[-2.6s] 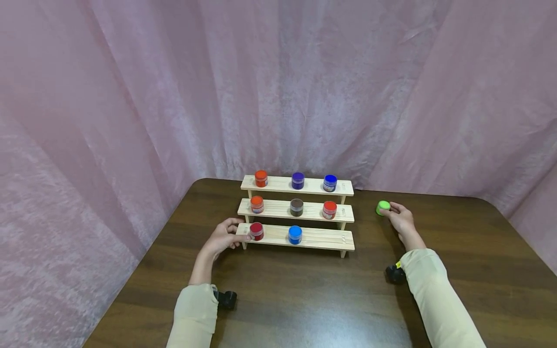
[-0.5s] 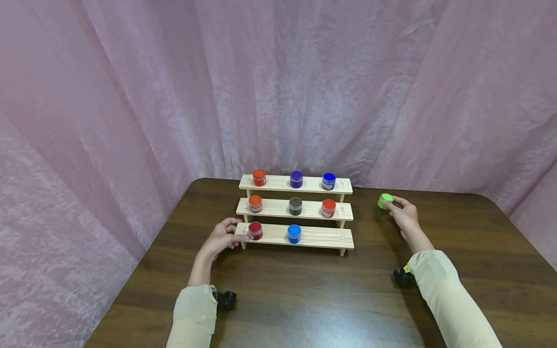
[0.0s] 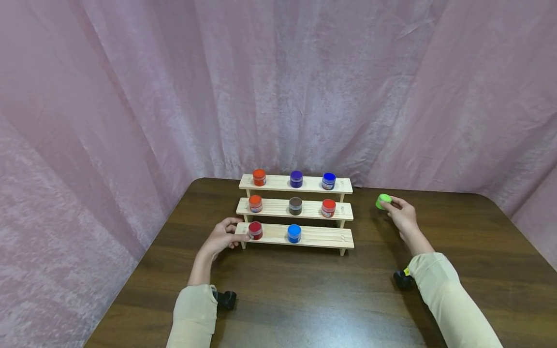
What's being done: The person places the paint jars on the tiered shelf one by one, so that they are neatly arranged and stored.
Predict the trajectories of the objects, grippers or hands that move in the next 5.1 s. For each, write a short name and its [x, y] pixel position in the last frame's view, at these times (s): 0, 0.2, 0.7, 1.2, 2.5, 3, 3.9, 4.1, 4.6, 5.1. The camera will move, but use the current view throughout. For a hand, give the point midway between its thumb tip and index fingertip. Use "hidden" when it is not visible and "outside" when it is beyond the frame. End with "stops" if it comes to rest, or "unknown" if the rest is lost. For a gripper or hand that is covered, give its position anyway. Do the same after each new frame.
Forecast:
lime green paint jar: [384, 202] [384, 202] [382, 201] [380, 202] [376, 202] [375, 204] [367, 209] [363, 213] [353, 221] [345, 226]
right hand: [381, 198] [382, 198] [379, 197] [378, 198] [374, 199] [374, 200] [365, 207] [360, 210] [350, 218] [343, 223]

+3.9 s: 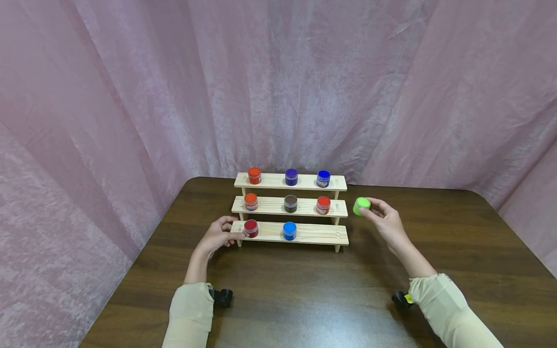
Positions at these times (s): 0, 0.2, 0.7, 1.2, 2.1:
lime green paint jar: [361, 206] [357, 210] [347, 218] [340, 223] [328, 227]
right hand: [359, 204] [355, 207] [345, 215] [338, 220] [325, 224]

